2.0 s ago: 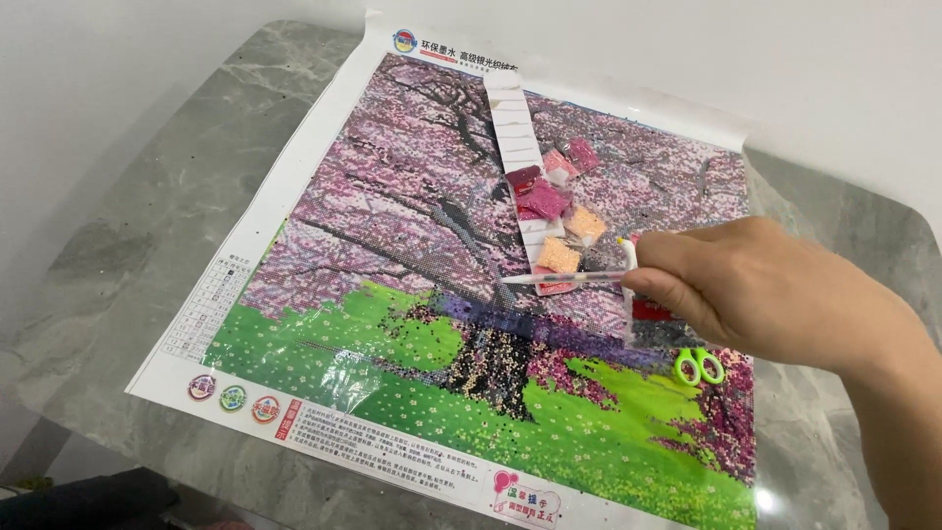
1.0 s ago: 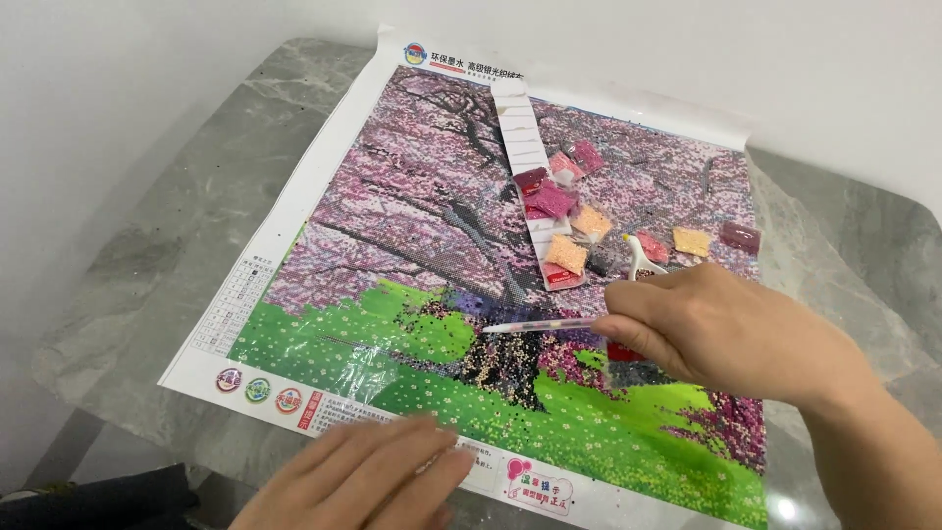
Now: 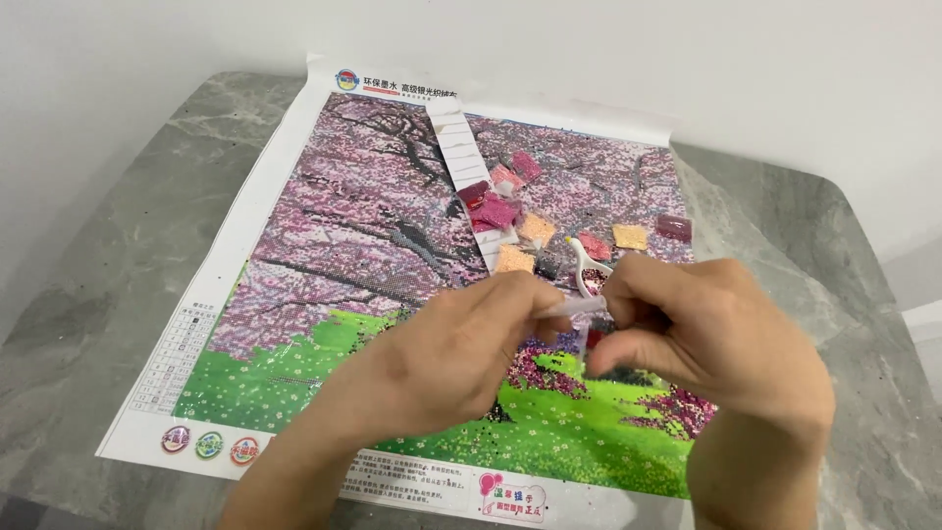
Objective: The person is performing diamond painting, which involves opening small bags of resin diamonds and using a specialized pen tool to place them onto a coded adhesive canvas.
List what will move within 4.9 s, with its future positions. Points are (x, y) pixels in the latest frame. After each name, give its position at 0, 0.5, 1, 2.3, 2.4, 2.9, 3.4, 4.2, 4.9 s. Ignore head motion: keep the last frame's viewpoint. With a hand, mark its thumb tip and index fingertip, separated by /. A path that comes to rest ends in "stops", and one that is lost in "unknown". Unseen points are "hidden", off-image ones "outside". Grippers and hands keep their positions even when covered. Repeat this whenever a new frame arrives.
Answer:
translucent diamond painting pen: (567, 309) (515, 314) (489, 332) (496, 380) (489, 372) (452, 335) (432, 300) (472, 283) (497, 324)
clear bag of dark gray diamonds: (615, 350) (573, 312) (555, 279) (539, 274) (544, 273) (524, 301) (499, 299) (526, 318) (530, 330)
left hand: (525, 327)/(550, 327) (531, 298)/(544, 293) (529, 314)/(529, 286) (507, 314)/(517, 306) (508, 311)/(514, 304) (475, 283)/(481, 263) (461, 257)/(463, 253) (466, 275)/(468, 224) (486, 307)/(456, 326)
right hand: (599, 367)/(648, 331) (642, 331)/(571, 295) (584, 304)/(597, 262) (541, 333)/(556, 226) (540, 328)/(577, 222) (522, 345)/(557, 255) (503, 332)/(572, 253) (532, 340)/(513, 278) (523, 365)/(497, 291)

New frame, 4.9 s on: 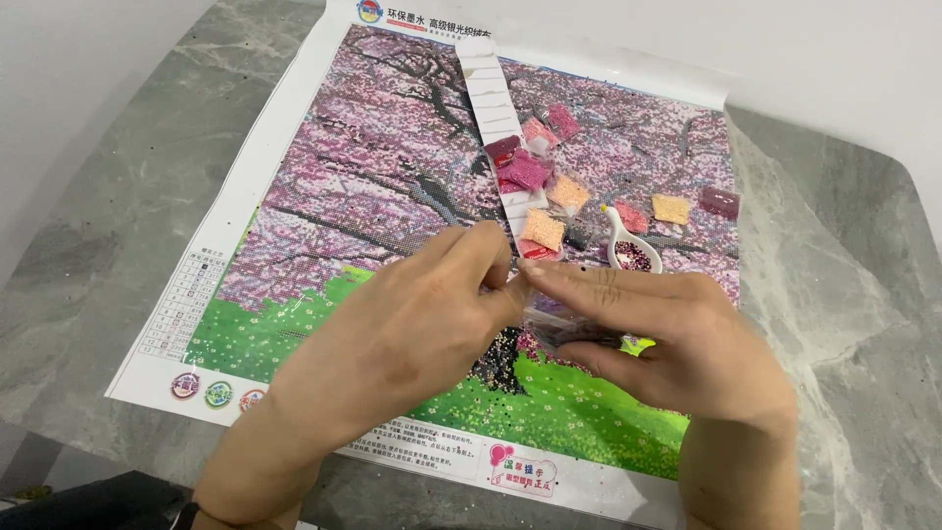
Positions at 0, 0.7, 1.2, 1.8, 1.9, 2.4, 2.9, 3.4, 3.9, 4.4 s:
translucent diamond painting pen: (533, 314) (533, 306) (530, 283) (550, 316) (556, 323) (514, 282) (549, 329) (510, 284) (531, 311) (505, 292)
clear bag of dark gray diamonds: (571, 324) (574, 321) (590, 312) (576, 331) (576, 334) (580, 328) (570, 337) (574, 332) (570, 339) (569, 341)
left hand: (522, 294)/(484, 311) (528, 316)/(509, 297) (521, 301)/(521, 281) (536, 315)/(516, 304) (541, 318)/(522, 309) (503, 284)/(485, 273) (530, 319)/(512, 314) (497, 283)/(485, 269) (520, 314)/(507, 297) (488, 289)/(481, 273)
right hand: (558, 360)/(538, 277) (556, 357)/(553, 263) (563, 357)/(579, 248) (558, 357)/(558, 271) (555, 355)/(561, 267) (560, 361)/(561, 272) (555, 366)/(553, 277) (554, 371)/(557, 276) (554, 374)/(550, 283) (551, 376)/(553, 275)

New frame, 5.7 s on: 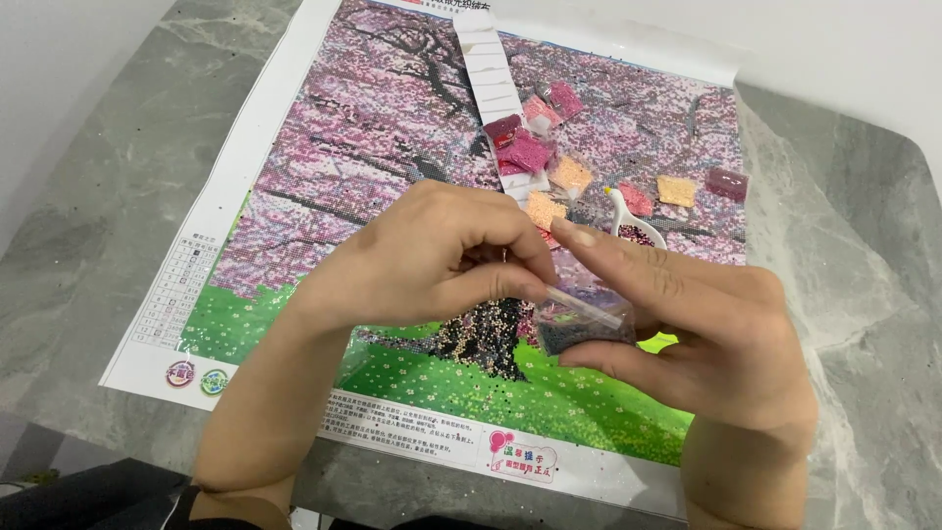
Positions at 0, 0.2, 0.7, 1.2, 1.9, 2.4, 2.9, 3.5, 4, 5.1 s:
translucent diamond painting pen: (559, 296) (561, 282) (538, 274) (543, 279) (521, 219) (532, 233) (533, 277) (499, 254) (534, 291) (550, 275)
clear bag of dark gray diamonds: (586, 324) (596, 315) (601, 307) (572, 299) (631, 274) (608, 284) (585, 295) (581, 302) (570, 310) (578, 301)
left hand: (548, 292)/(548, 284) (541, 273)/(559, 268) (516, 267)/(532, 255) (523, 266)/(533, 263) (486, 222)/(521, 225) (495, 229)/(519, 215) (498, 255)/(511, 252) (464, 223)/(480, 231) (483, 250)/(512, 264) (524, 258)/(544, 258)
right hand: (562, 360)/(580, 244) (567, 351)/(601, 234) (583, 351)/(606, 271) (554, 335)/(567, 248) (597, 310)/(672, 205) (580, 317)/(629, 222) (561, 330)/(593, 239) (556, 346)/(591, 247) (548, 342)/(580, 247) (551, 341)/(591, 235)

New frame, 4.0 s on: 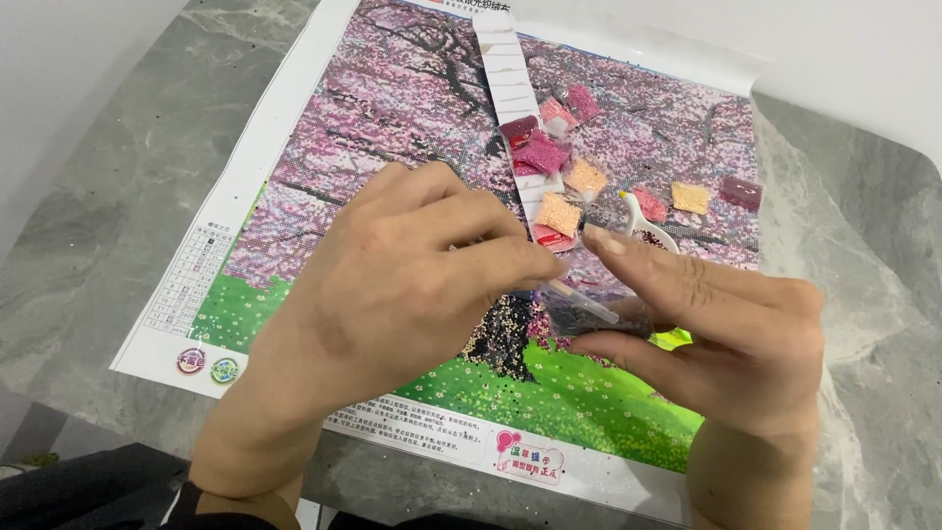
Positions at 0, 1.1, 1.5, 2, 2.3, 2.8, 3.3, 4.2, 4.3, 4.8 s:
translucent diamond painting pen: (565, 291) (581, 276) (563, 261) (576, 269) (581, 277) (591, 285) (576, 229) (559, 244) (545, 225) (526, 224)
clear bag of dark gray diamonds: (598, 312) (606, 304) (604, 300) (602, 307) (602, 311) (605, 310) (636, 298) (630, 298) (646, 287) (646, 289)
left hand: (515, 249)/(543, 264) (556, 258)/(575, 259) (536, 247)/(556, 244) (551, 252)/(566, 252) (547, 258)/(566, 257) (562, 267)/(576, 271) (546, 251)/(552, 252) (522, 250)/(521, 249) (514, 243)/(519, 240) (515, 260)/(521, 247)
right hand: (572, 344)/(612, 249) (576, 342)/(623, 237) (579, 338)/(627, 235) (575, 348)/(624, 239) (574, 348)/(627, 239) (575, 344)/(623, 242) (597, 341)/(681, 218) (588, 344)/(669, 218) (613, 324)/(702, 202) (612, 332)/(704, 202)

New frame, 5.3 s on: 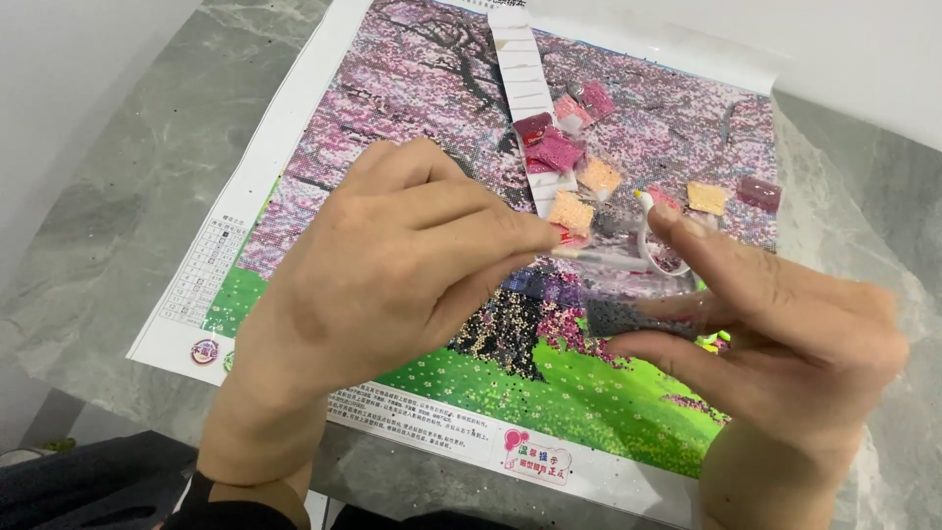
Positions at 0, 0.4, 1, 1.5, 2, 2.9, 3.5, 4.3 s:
translucent diamond painting pen: (571, 253) (572, 270) (572, 299) (592, 304) (586, 279) (566, 231) (536, 190) (463, 87)
clear bag of dark gray diamonds: (645, 302) (631, 310) (604, 323) (607, 318) (620, 315) (660, 300) (713, 254) (790, 169)
left hand: (541, 258)/(548, 239) (529, 251)/(554, 249) (522, 246)/(558, 272) (560, 273)/(571, 282) (557, 263)/(573, 263) (540, 249)/(552, 245) (529, 219)/(535, 205) (463, 96)/(466, 96)
right hand: (601, 341)/(674, 229) (598, 347)/(659, 241) (580, 357)/(622, 257) (578, 352)/(617, 254) (588, 353)/(640, 248) (629, 340)/(740, 208) (677, 304)/(830, 169) (817, 147)/(840, 144)

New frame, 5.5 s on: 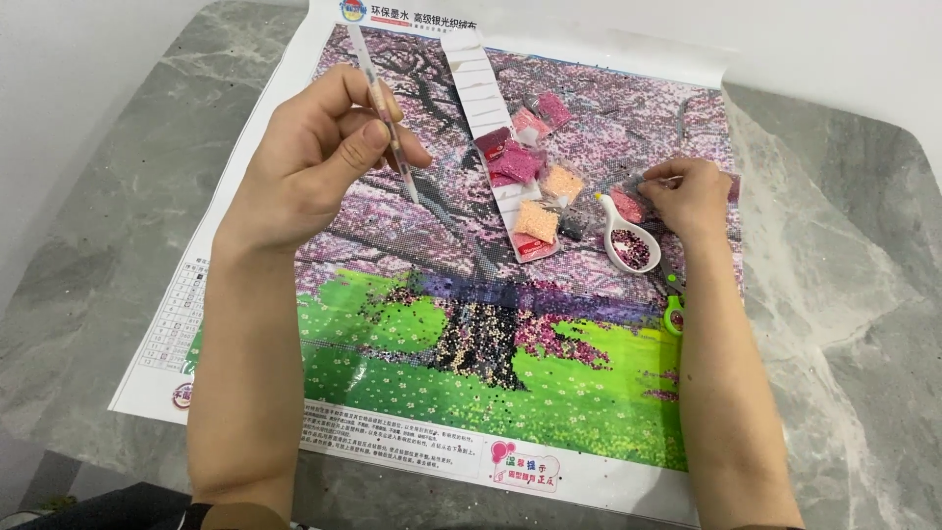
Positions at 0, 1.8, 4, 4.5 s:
translucent diamond painting pen: (383, 112) (436, 239) hidden hidden
left hand: (387, 132)/(388, 124) (419, 280)/(441, 256) unknown

